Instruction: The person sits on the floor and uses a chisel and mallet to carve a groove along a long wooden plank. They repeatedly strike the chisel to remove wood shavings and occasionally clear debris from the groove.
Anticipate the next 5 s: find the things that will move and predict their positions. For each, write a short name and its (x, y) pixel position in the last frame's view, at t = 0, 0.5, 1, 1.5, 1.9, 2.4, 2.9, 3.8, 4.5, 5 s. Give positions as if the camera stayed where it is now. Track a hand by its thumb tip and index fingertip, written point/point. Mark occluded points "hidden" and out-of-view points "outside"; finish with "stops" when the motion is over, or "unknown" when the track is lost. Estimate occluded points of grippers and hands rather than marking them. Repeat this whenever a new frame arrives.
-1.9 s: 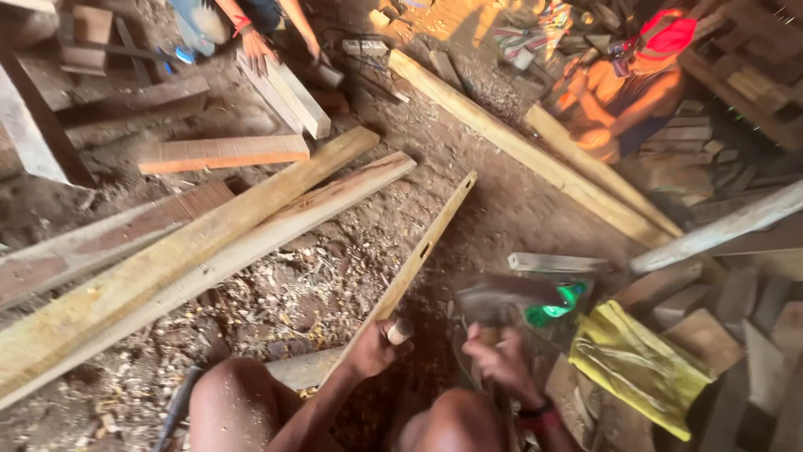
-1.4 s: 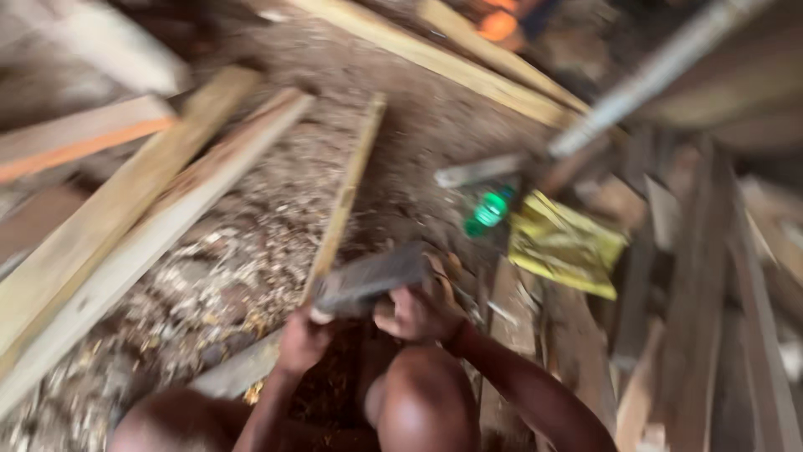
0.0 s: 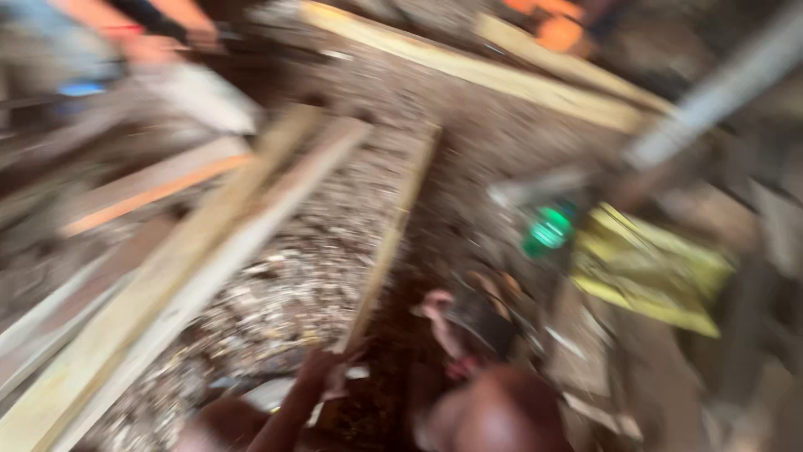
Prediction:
wooden-handled chisel: (341, 372) (332, 378) (347, 381) (348, 362) (351, 362) (349, 357) (321, 324) (358, 340) stops
wooden-handled adze hammer: (470, 320) (461, 330) (473, 329) (485, 344) (484, 343) (487, 337) (487, 338) (492, 348) stops
left hand: (355, 387)/(367, 347) (337, 381)/(327, 381) (333, 393)/(335, 372) (348, 371)/(354, 348) (354, 384)/(356, 350) (351, 365)/(344, 349) (329, 328)/(319, 319) (375, 338)/(366, 344) (382, 334)/(373, 342) (379, 341)/(372, 345)
right hand: (424, 303)/(425, 304) (419, 303)/(420, 304) (424, 308)/(424, 309) (422, 306)/(423, 307) (433, 315)/(434, 316) (440, 320)/(440, 321) (449, 342)/(448, 341) (447, 327)/(446, 329) (443, 323)/(445, 321) (444, 326)/(446, 330)

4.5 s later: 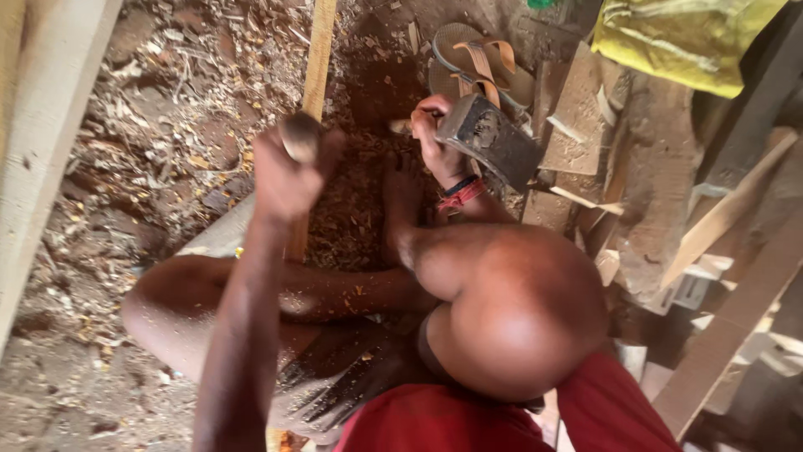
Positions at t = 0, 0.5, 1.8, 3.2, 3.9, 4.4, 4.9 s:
wooden-handled chisel: (300, 139) (302, 144) (339, 104) (262, 131) (288, 156) (280, 156) (317, 138)
wooden-handled adze hammer: (477, 136) (478, 134) hidden (492, 102) (482, 108) stops
left hand: (337, 139)/(328, 150) (336, 148)/(327, 155) (357, 134)/(361, 108) (297, 122)/(286, 136) (310, 152)/(303, 169) (309, 155)/(305, 163) (332, 135)/(335, 139)
right hand: (417, 112)/(419, 109) (417, 115)/(419, 119) (515, 46)/outside (443, 93)/(448, 87) (423, 93)/(428, 85) stops

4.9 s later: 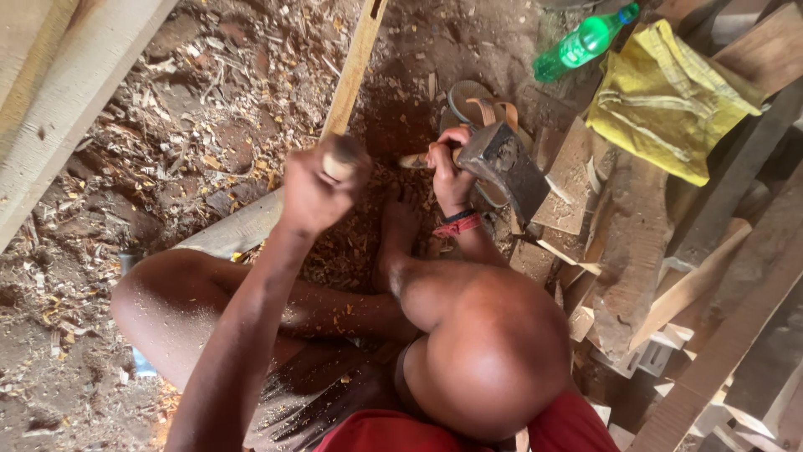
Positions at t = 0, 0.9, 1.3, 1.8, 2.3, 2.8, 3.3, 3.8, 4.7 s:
wooden-handled chisel: (339, 162) (342, 230) (338, 225) (348, 211) (358, 209) (358, 213) (356, 211) (372, 208) (348, 225)
wooden-handled adze hammer: (489, 164) (467, 176) (472, 175) (470, 171) (471, 171) (467, 173) (468, 170) (472, 160) (467, 170)
left hand: (353, 162)/(355, 166) (364, 227)/(363, 221) (367, 228)/(364, 217) (367, 221)/(362, 221) (376, 225)/(377, 213) (381, 226)/(371, 219) (377, 224)/(370, 217) (378, 227)/(381, 209) (367, 234)/(360, 226)
right hand: (437, 142)/(443, 137) (413, 148)/(419, 147) (416, 146)/(422, 146) (416, 145)/(421, 145) (418, 147)/(422, 149) (414, 148)/(420, 148) (415, 147)/(420, 147) (419, 139)/(423, 138) (412, 143)/(420, 143)

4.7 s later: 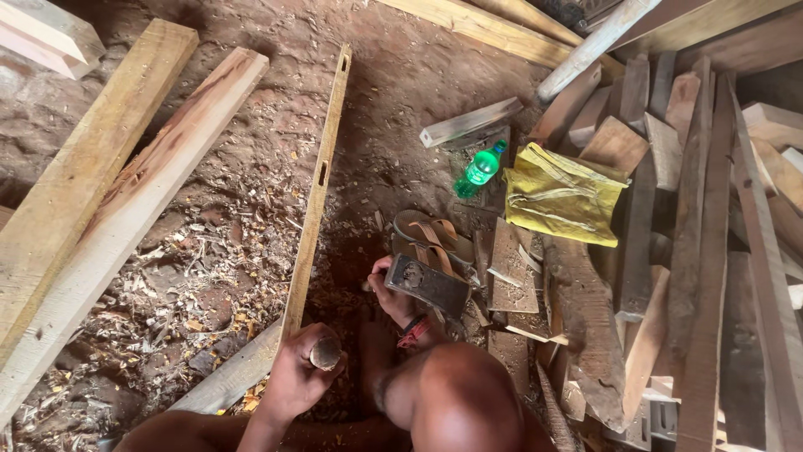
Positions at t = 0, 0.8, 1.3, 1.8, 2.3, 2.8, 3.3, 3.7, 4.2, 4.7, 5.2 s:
wooden-handled chisel: (322, 355) (325, 355) (332, 344) (329, 345) (333, 346) (330, 354) (326, 350) (322, 351) (324, 352) (326, 327) (326, 315)
left hand: (341, 360)/(333, 354) (343, 361)/(336, 355) (343, 356)/(339, 346) (343, 356)/(339, 341) (345, 359)/(339, 344) (346, 359)/(337, 352) (346, 356)/(338, 350) (340, 356)/(332, 351) (348, 355)/(337, 351) (351, 334)/(340, 326) (351, 333)/(344, 328)

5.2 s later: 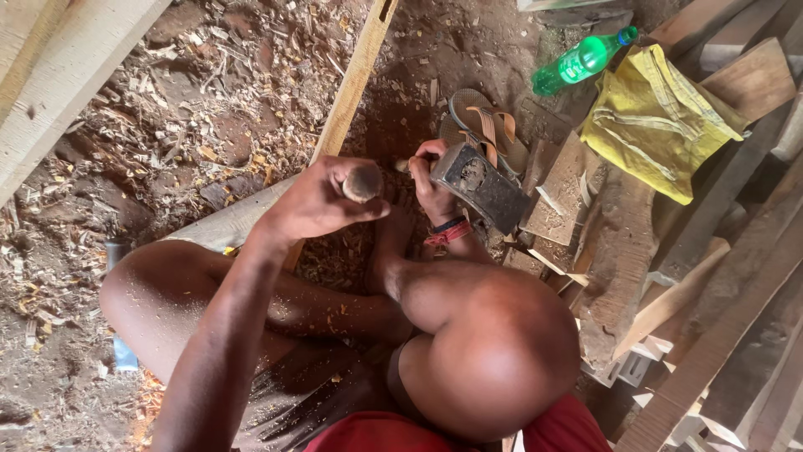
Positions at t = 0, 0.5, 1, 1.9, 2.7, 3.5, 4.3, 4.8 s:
wooden-handled chisel: (359, 185) (345, 197) (348, 194) (338, 195) (296, 212) (291, 233) (307, 227) (309, 218)
wooden-handled adze hammer: (469, 182) (459, 194) (663, 202) (415, 190) (500, 164) (516, 167) (498, 171) (469, 93)
long narrow plank with mortise slots: (350, 94) (350, 94) (350, 94) (350, 94) (361, 43) (338, 88) (360, 54) (359, 55)
left hand: (382, 213)/(375, 205) (364, 219)/(365, 200) (370, 221)/(367, 202) (356, 209)/(369, 183) (313, 209)/(292, 204) (288, 212)/(283, 212) (290, 231)/(280, 215) (282, 211)/(277, 220)
right hand: (414, 149)/(416, 162) (399, 162)/(403, 160) (535, 161)/(537, 147) (433, 196)/(438, 173) (443, 139)/(444, 136) (480, 148)/(483, 145) (454, 146)/(456, 142) (471, 136)/(477, 114)

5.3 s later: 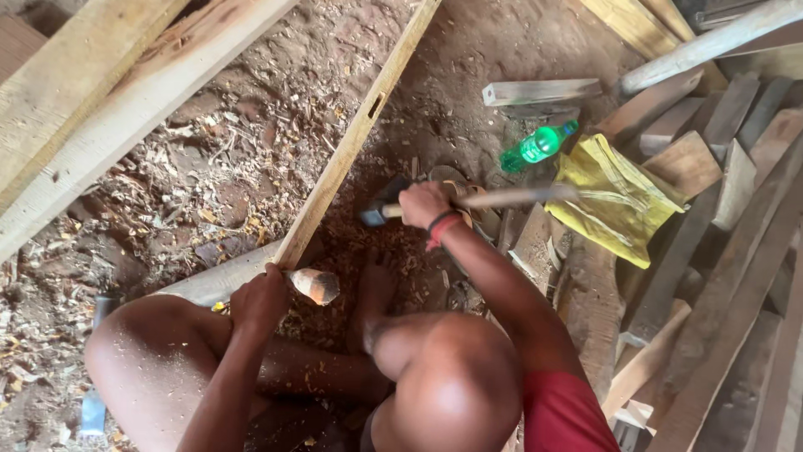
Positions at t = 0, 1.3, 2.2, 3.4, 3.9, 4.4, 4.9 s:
wooden-handled chisel: (312, 285) (298, 300) (273, 283) (272, 279) (317, 261) (326, 269) (327, 271)
wooden-handled adze hammer: (458, 202) (440, 207) stops
long narrow plank with mortise slots: (355, 138) (345, 155) (336, 158) (337, 177) (343, 173) (343, 173) (341, 180)
short grey wooden support block: (220, 280) (223, 278) (239, 197) (249, 216) (249, 206) (239, 202) (241, 201)
left hand: (280, 280)/(272, 279) (271, 278)/(269, 275) (283, 263)/(276, 253) (302, 258)/(287, 257) (297, 246)/(299, 234) (298, 244)/(295, 258) (323, 284)/(302, 233)
right hand: (406, 212)/(410, 208) (321, 244)/(303, 216) (291, 265)/(297, 222) (304, 275)/(312, 235) (313, 250)/(307, 217) (321, 260)/(318, 231) (386, 233)/(385, 227)

